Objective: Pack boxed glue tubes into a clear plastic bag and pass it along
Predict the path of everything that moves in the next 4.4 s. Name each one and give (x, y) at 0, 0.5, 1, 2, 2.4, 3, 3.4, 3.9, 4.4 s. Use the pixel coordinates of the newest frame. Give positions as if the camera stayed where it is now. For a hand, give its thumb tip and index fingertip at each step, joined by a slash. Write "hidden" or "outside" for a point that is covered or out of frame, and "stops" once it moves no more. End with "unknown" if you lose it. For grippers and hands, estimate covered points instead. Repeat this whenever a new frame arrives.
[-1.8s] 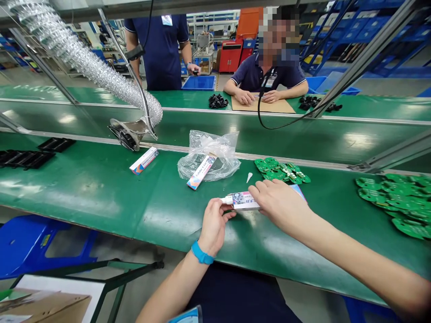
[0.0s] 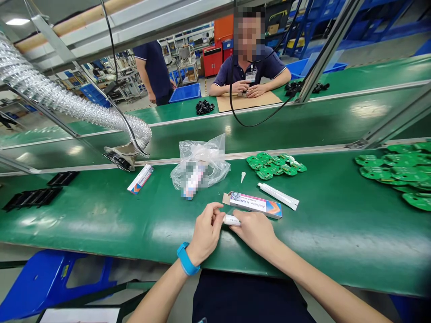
large glue tube: (233, 221) (234, 220) (235, 222) (229, 225) (231, 224) (235, 228) (234, 228) (239, 243) (233, 229)
left hand: (222, 213)/(225, 209) (222, 214)/(223, 219) (224, 226)/(230, 217) (222, 219)/(220, 232) (214, 218)/(218, 218) (222, 224)/(217, 218) (224, 223)/(224, 227) (228, 248)/(233, 247) (226, 226)/(227, 233)
right hand: (233, 221)/(237, 222) (233, 221)/(238, 225) (236, 221)/(239, 224) (236, 220)/(236, 226) (232, 221)/(236, 226) (230, 225)/(237, 235) (241, 221)/(240, 226) (240, 251)/(247, 254) (242, 223)/(243, 227)

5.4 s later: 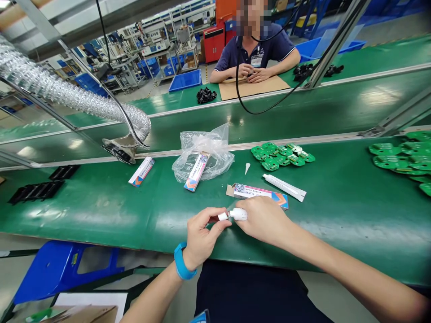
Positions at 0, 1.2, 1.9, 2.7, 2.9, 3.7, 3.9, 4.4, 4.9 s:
large glue tube: (239, 214) (240, 222) (229, 211) (234, 170) (231, 167) (199, 159) stops
small white tube cap: (223, 216) hidden hidden (205, 167) (207, 162) hidden hidden hidden hidden
left hand: (227, 220)/(227, 213) (224, 213)/(230, 229) (225, 215)/(218, 216) (208, 168)/(209, 171) (209, 163)/(208, 156) (182, 156)/(183, 157) (182, 156)/(187, 155) (179, 155)/(187, 158) (178, 156)/(187, 158)
right hand: (239, 214)/(244, 221) (246, 220)/(248, 224) (231, 211)/(233, 215) (231, 178)/(235, 181) (225, 173)/(232, 177) (196, 162)/(199, 161) stops

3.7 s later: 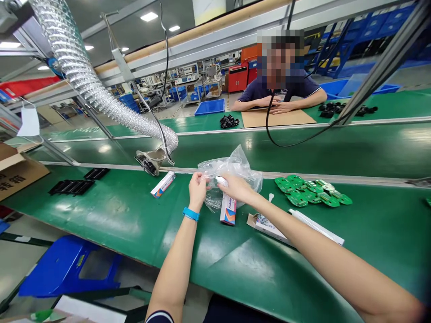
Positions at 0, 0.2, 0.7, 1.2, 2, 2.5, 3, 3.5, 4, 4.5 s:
large glue tube: (222, 181) (219, 180) (219, 180) (219, 180) (216, 182) (243, 191) (295, 207) (407, 251) (429, 266) (379, 251)
white pointed nozzle: (271, 197) (271, 197) (271, 197) (271, 197) (271, 197) (271, 197) hidden hidden hidden (352, 242)
left hand: (207, 176)/(207, 176) (207, 175)/(211, 175) (204, 174)/(211, 178) (203, 175)/(210, 178) (200, 175)/(207, 179) (201, 177)/(205, 178) (221, 187)/(205, 167) (287, 197)/(278, 195) (286, 192)/(278, 194) (357, 249)/(350, 251)
right hand: (219, 184)/(221, 183) (217, 183)/(220, 183) (218, 183)/(221, 184) (218, 183)/(221, 185) (220, 182)/(221, 184) (228, 184)/(226, 186) (276, 206)/(278, 208) (370, 228)/(393, 261) (397, 238)/(415, 270) (362, 230)/(364, 249)

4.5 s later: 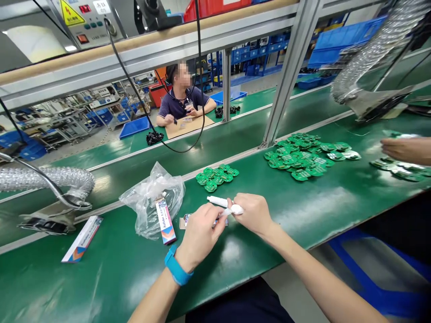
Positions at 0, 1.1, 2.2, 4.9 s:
large glue tube: (236, 210) (226, 237) (224, 238) (231, 213)
white pointed nozzle: (226, 212) (218, 238) (217, 239) hidden
small glue carton: (82, 239) (82, 239) (82, 239) (96, 250)
left hand: (223, 217)/(224, 219) (220, 239)/(217, 253) (216, 240)/(214, 250) (98, 269)/(103, 258)
right hand: (229, 200)/(236, 211) (227, 229)/(227, 232) (226, 233)/(227, 235) (184, 214)/(187, 202)

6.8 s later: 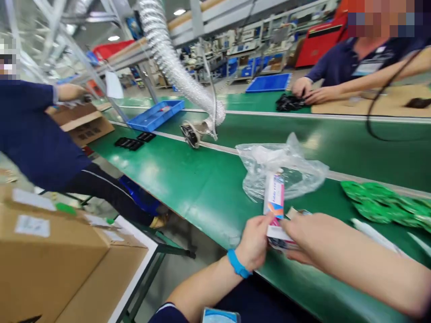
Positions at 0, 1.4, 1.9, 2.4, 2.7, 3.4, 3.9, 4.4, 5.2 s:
small glue carton: (283, 236) (299, 212) (294, 177) (280, 164) (277, 162) (294, 184) stops
small glue tube: hidden (250, 213) (242, 209) (244, 211) (243, 212) (313, 264) (318, 254) (325, 260) (318, 255)
left hand: (276, 213)/(280, 227) (243, 206)/(242, 208) (233, 202)/(229, 203) (234, 205)/(230, 205) (233, 204)/(228, 202) (304, 265)/(304, 253) (327, 260)/(308, 248) (319, 258)/(343, 245) (286, 219)/(282, 218)
right hand: (293, 245)/(290, 241) (312, 222)/(317, 215) (296, 185)/(307, 184) (275, 171)/(281, 165) (278, 165)/(271, 152) (300, 266)/(308, 275) (315, 252)/(317, 258) (312, 254)/(315, 263) (310, 249)/(319, 265)

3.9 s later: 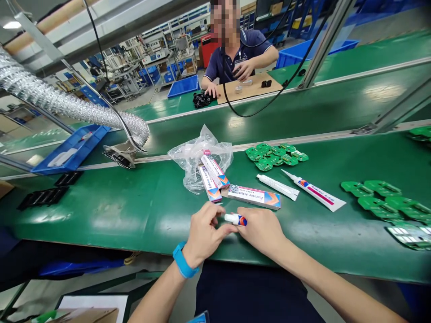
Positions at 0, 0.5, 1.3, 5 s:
small glue tube: (237, 220) (241, 222) (242, 218) (241, 208)
left hand: (236, 224)/(228, 220) (232, 226)/(239, 207) (214, 204)/(213, 203) unknown
right hand: (238, 217)/(241, 221) (238, 220)/(242, 225) (238, 216)/(245, 225) (249, 207)/(248, 206)

